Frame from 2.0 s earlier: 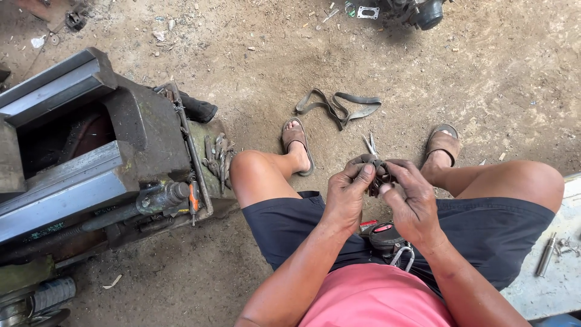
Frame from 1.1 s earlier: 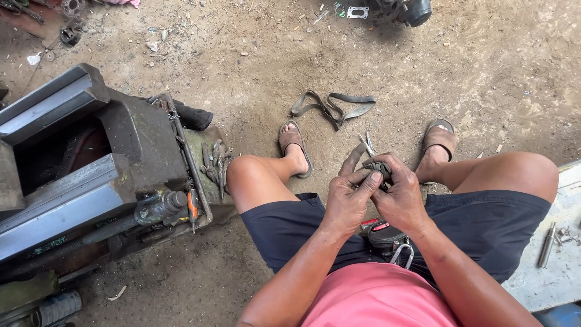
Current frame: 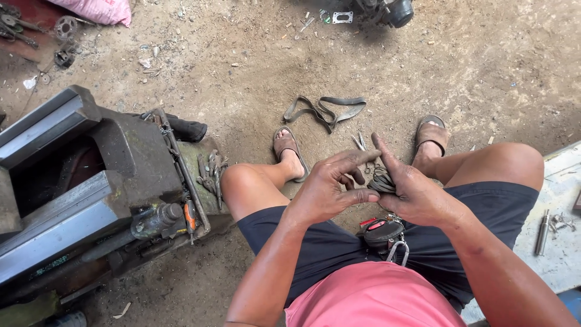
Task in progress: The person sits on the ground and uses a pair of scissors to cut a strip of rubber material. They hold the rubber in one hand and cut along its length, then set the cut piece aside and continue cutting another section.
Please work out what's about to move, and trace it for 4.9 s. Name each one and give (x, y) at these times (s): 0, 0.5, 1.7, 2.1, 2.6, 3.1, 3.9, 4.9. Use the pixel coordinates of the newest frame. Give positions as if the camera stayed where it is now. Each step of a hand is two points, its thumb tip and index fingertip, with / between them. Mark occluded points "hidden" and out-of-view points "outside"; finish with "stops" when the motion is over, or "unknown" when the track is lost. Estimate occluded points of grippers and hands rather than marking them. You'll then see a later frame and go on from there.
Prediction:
bundle of thin rubber strips: (382, 179) (382, 186) (381, 180) (382, 164) (401, 177) (555, 217) stops
wide gray rubber strip: (348, 104) (348, 104) (348, 104) (348, 104) (348, 104) (348, 104) (348, 104) (329, 100)
left hand: (378, 198)/(378, 148) (375, 187)/(373, 174) (372, 177)/(375, 165) (369, 176)/(367, 171) (386, 201)/(383, 185) (318, 171)/(315, 158) (299, 66)/(293, 54) (294, 72)/(297, 70)
right hand: (376, 200)/(373, 129) (379, 204)/(356, 173) (382, 186)/(392, 188) (383, 167)/(395, 173) (394, 171)/(397, 186) outside (441, 96)/(449, 95) (331, 93)/(336, 93)

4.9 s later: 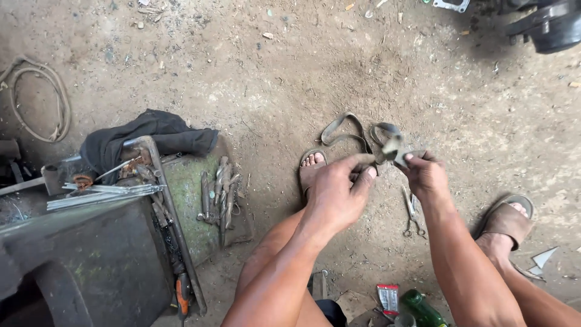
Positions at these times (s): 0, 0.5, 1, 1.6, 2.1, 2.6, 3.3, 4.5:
wide gray rubber strip: (392, 150) (415, 160) (413, 147) (382, 159) (374, 159) (365, 153) (353, 113) (343, 102)
metal scissors: (412, 214) (412, 214) (412, 211) (413, 208) (414, 210) (413, 214) (423, 231) (431, 191)
left hand: (371, 178)/(375, 166) (426, 179)/(440, 175) (423, 162)/(424, 172) (428, 173)/(423, 166) (437, 180)/(410, 122) (417, 174)/(408, 148) (398, 134)/(390, 137) (394, 121)/(365, 90)
right hand: (402, 154)/(409, 154) (422, 194)/(429, 183) (410, 195)/(423, 168) (409, 225)/(420, 222) (419, 231)/(426, 221) (405, 228)/(410, 231) (418, 234)/(410, 216) (440, 229)/(441, 220)

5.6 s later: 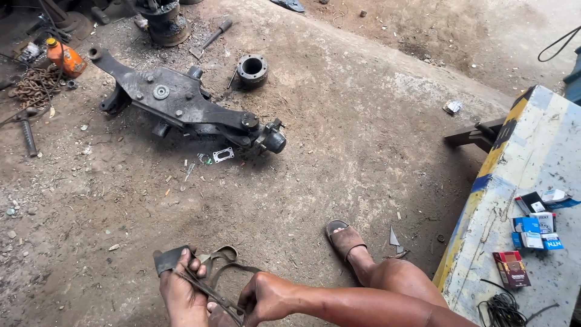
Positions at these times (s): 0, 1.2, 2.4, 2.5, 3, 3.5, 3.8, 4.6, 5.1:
wide gray rubber strip: (170, 260) (184, 253) (204, 253) (202, 252) (196, 256) (175, 252) (180, 252) (191, 242) (195, 241)
metal scissors: (216, 297) (244, 271) (230, 247) (230, 252) (232, 273) (232, 276) (236, 265) (244, 269) (242, 269)
left hand: (187, 252)/(153, 250) (202, 256)/(192, 254) (210, 247)/(207, 243) (214, 247)/(209, 245) (205, 252)/(203, 250) (186, 249)/(180, 246) (188, 249)/(184, 246) (204, 252)/(184, 239) (207, 254)/(188, 240)
right hand: (247, 325)/(242, 316) (263, 309)/(257, 289) (245, 278)/(257, 262) (247, 280)/(259, 263) (246, 304)/(255, 288) (258, 317)/(243, 305) (252, 300)/(246, 283) (261, 299)/(255, 280) (255, 300)/(252, 282)

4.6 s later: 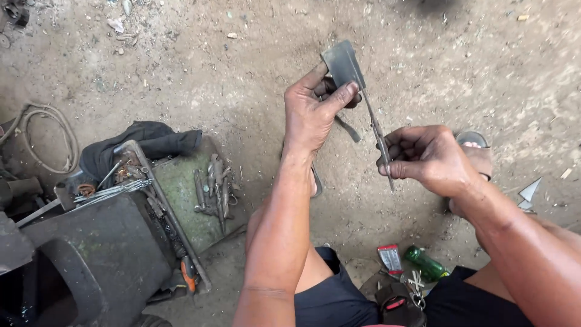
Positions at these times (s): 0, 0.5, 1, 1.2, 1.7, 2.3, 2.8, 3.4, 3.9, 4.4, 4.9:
wide gray rubber strip: (342, 67) (345, 69) (344, 71) (352, 75) (352, 74) (348, 74) (347, 73) (349, 76) (354, 77) (354, 80) (358, 80)
metal scissors: (377, 132) (378, 131) (375, 130) (379, 132) (379, 133) (379, 134) (382, 135) (382, 138) (383, 138) stops
left hand: (353, 88)/(334, 58) (352, 92)/(335, 63) (359, 95)/(340, 64) (366, 101)/(351, 69) (371, 99)/(356, 66) (361, 95)/(350, 78) (363, 99)/(350, 75) (365, 107)/(352, 77) (379, 107)/(364, 73) (368, 101)/(357, 78) (374, 104)/(363, 76)

